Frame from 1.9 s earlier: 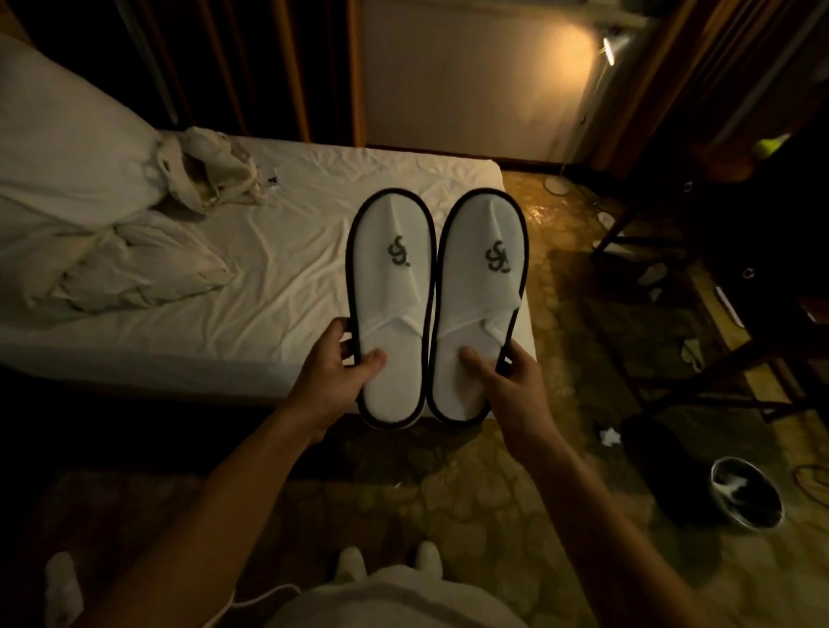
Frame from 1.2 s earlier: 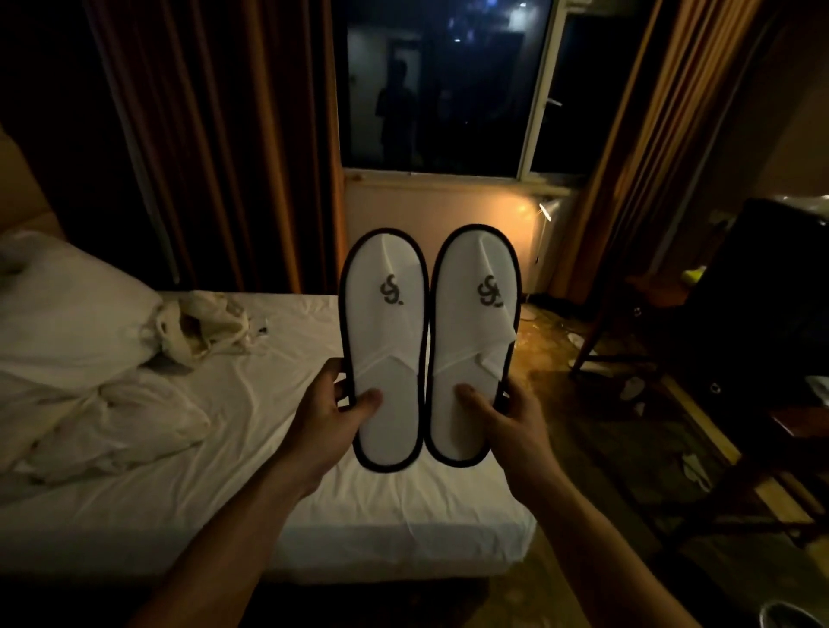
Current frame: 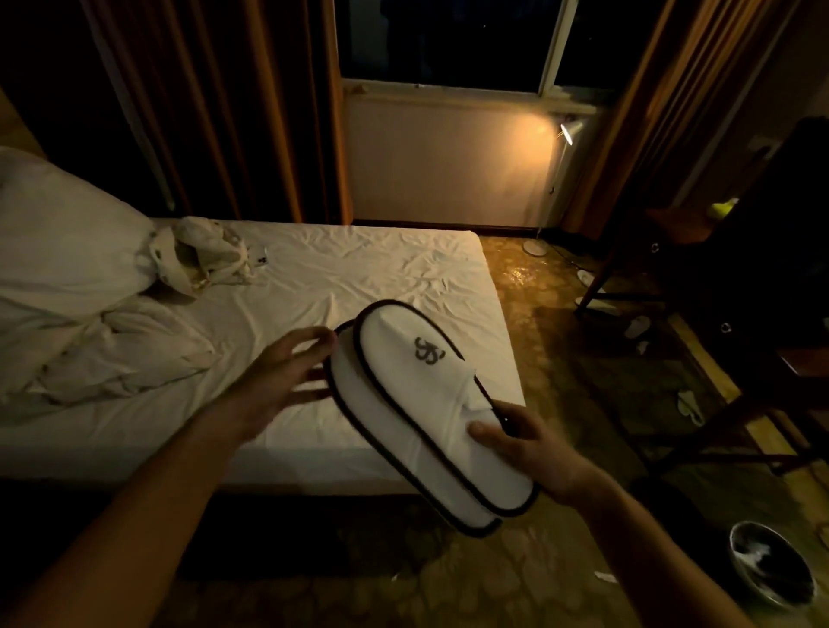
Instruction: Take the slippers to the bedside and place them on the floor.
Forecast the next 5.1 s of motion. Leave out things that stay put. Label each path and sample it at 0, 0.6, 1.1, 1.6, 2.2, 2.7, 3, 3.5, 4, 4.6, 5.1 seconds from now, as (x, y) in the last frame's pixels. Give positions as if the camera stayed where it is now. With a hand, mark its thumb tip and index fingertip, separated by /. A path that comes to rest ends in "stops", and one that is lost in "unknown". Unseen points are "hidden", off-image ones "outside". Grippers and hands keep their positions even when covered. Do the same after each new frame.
white slipper with black trim: (395, 440) (452, 418) (458, 417) (457, 414) (432, 524) (427, 594) (423, 574) (417, 556) stops
white slipper with black trim: (440, 401) (424, 367) (405, 397) (375, 400) (377, 526) (384, 617) (388, 570) (392, 555) stops
left hand: (334, 339)/(339, 335) (375, 414)/(370, 407) (397, 461)/(389, 443) (377, 463)/(367, 442) (381, 563)/(372, 542) (383, 622)/(377, 604) (372, 589)/(372, 579) (381, 579)/(375, 573) (381, 601)/(371, 580) (388, 601)/(373, 578) (389, 603)/(374, 578)
right hand: (470, 417)/(459, 403) (495, 402)/(483, 420) (432, 454)/(436, 442) (450, 446)/(459, 431) (428, 553)/(438, 533) (426, 611)/(436, 588) (434, 594)/(434, 587) (426, 576)/(433, 571) (428, 603)/(441, 592) (429, 599)/(437, 582) (427, 603)/(440, 593)

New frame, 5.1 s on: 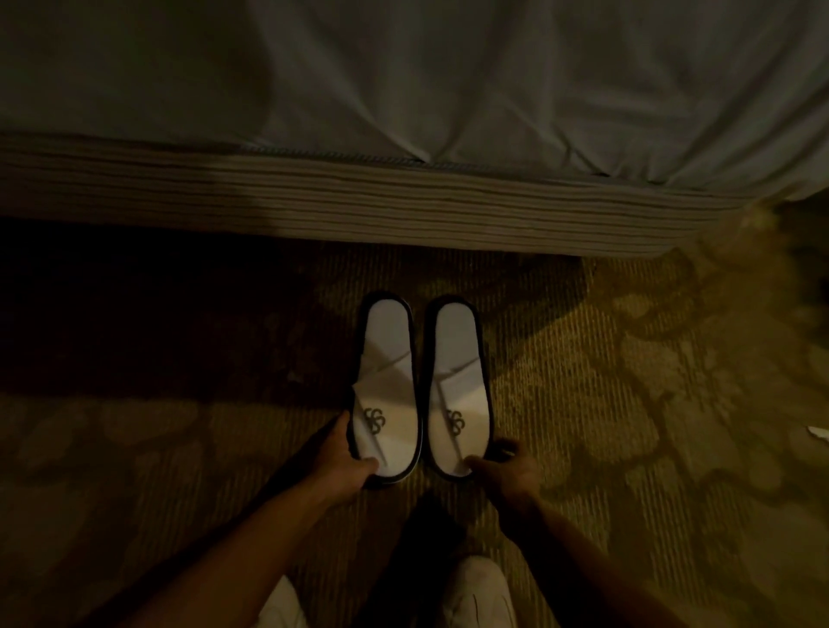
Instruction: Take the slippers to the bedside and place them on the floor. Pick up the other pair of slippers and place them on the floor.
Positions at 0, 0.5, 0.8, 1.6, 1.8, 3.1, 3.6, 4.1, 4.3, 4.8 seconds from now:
left hand: (378, 464)/(346, 411) (370, 459)/(354, 411) (369, 493)/(353, 427) unknown
right hand: (462, 465)/(489, 444) (474, 462)/(494, 450) (499, 469)/(518, 459) unknown

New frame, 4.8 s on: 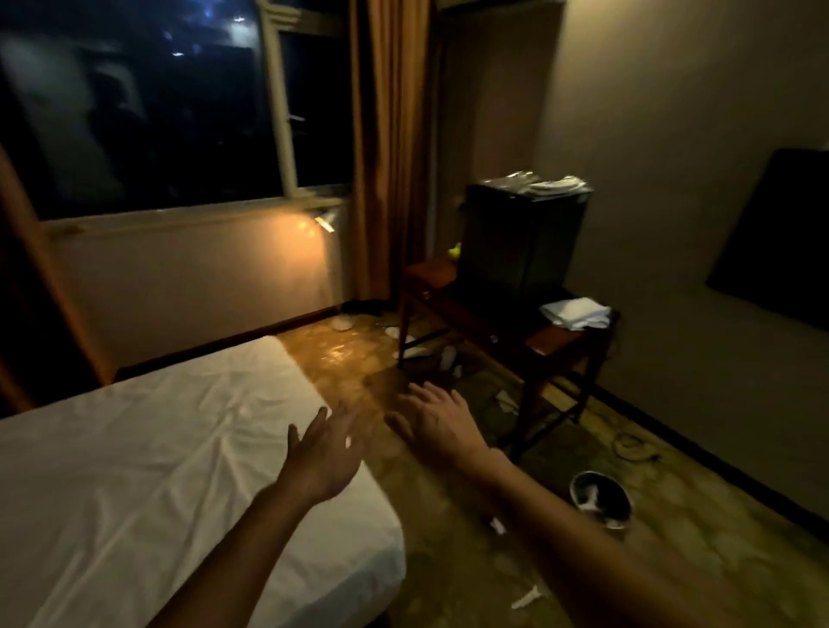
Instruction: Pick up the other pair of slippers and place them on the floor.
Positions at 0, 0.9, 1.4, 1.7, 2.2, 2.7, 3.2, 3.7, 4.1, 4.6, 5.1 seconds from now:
all-white slipper with logo: (557, 185) (557, 185) (557, 185) (557, 185) (557, 185) (554, 185) (559, 167) (542, 158) (467, 152) (374, 156) (316, 159)
all-white slipper with logo: hidden (551, 192) (551, 192) (551, 192) (546, 196) (540, 199) (543, 187) (516, 157) (442, 156) (351, 158) (296, 167)
left hand: (369, 420)/(363, 399) (518, 252)/(511, 246) (510, 204)/(511, 200) (524, 178)/(526, 173) (539, 178)/(544, 174) (537, 184)/(533, 184) (540, 162)/(543, 168) (506, 157)/(512, 159) (433, 160)/(439, 160) (344, 163)/(348, 164) (290, 171)/(293, 170)
right hand: (386, 406)/(396, 393) (528, 254)/(530, 253) (514, 205)/(517, 206) (524, 183)/(530, 182) (541, 180)/(550, 178) (547, 182)/(558, 188) (550, 169)/(562, 171) (538, 165)/(542, 161) (472, 160)/(475, 153) (382, 161)/(384, 157) (325, 166)/(325, 158)

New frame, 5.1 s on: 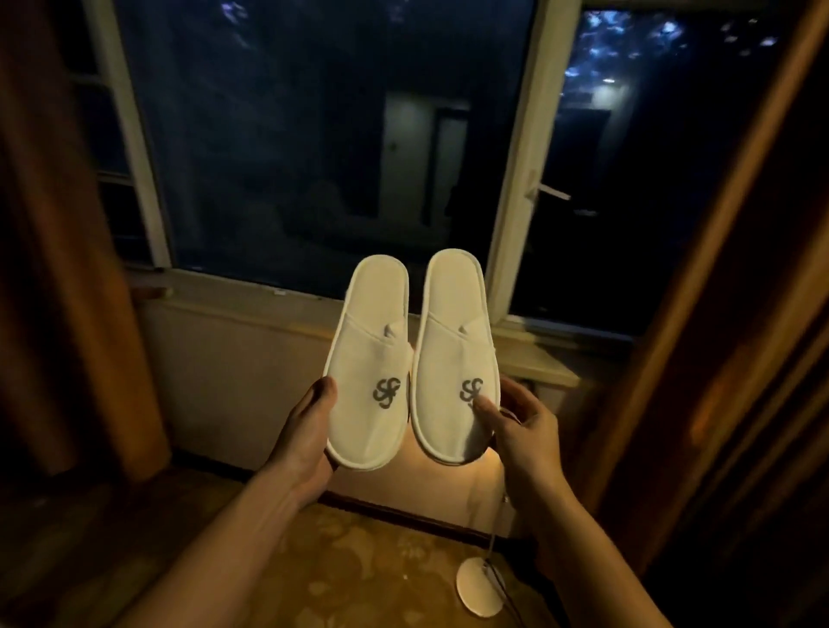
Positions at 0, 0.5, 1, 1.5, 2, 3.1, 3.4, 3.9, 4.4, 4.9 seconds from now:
all-white slipper with logo: (455, 357) (321, 290) (243, 259) (112, 246) outside outside (25, 405) (25, 408) outside (1, 389)
all-white slipper with logo: (369, 363) (257, 300) (190, 269) (53, 274) outside (27, 433) (72, 422) (73, 421) (27, 425) (45, 392)
left hand: (332, 377)/(350, 372) (267, 318)/(248, 311) (201, 280)/(181, 278) (81, 271)/(54, 283) outside (41, 395)/(42, 420) (84, 389)/(87, 410) (87, 390)/(88, 407) (44, 395)/(44, 412) (47, 365)/(61, 387)
right hand: (475, 394)/(488, 369) (338, 310)/(345, 294) (260, 275)/(265, 263) (138, 263)/(131, 252) outside (3, 399)/outside (44, 387)/(18, 400) (43, 390)/(20, 404) (13, 393)/outside (7, 366)/(1, 397)

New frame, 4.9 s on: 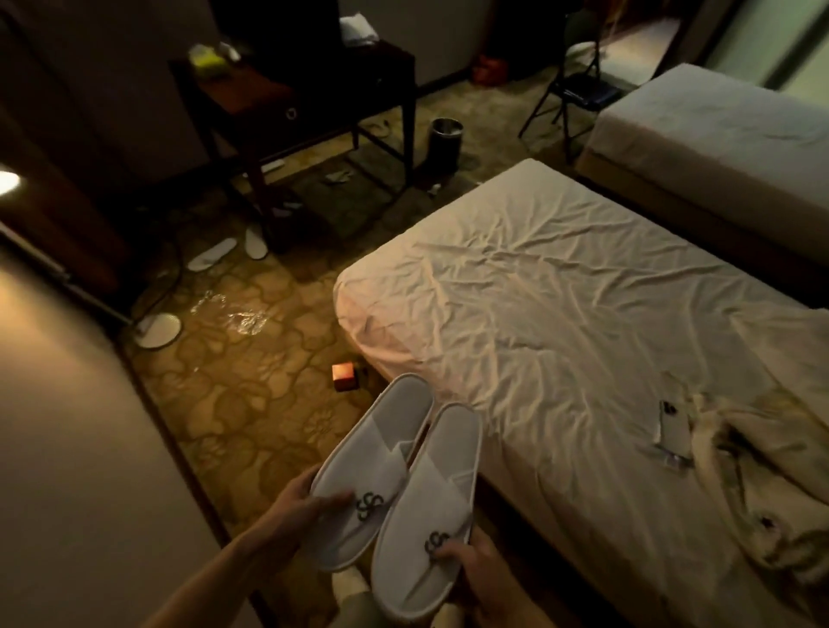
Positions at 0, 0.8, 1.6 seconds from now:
all-white slipper with logo: (429, 510) (377, 439) (377, 456)
all-white slipper with logo: (372, 471) (343, 412) (359, 434)
left hand: (358, 497)/(350, 470) (321, 432)/(316, 412) (341, 448)/(336, 437)
right hand: (424, 559)/(433, 518) (377, 456)/(381, 449) (373, 471)/(378, 471)

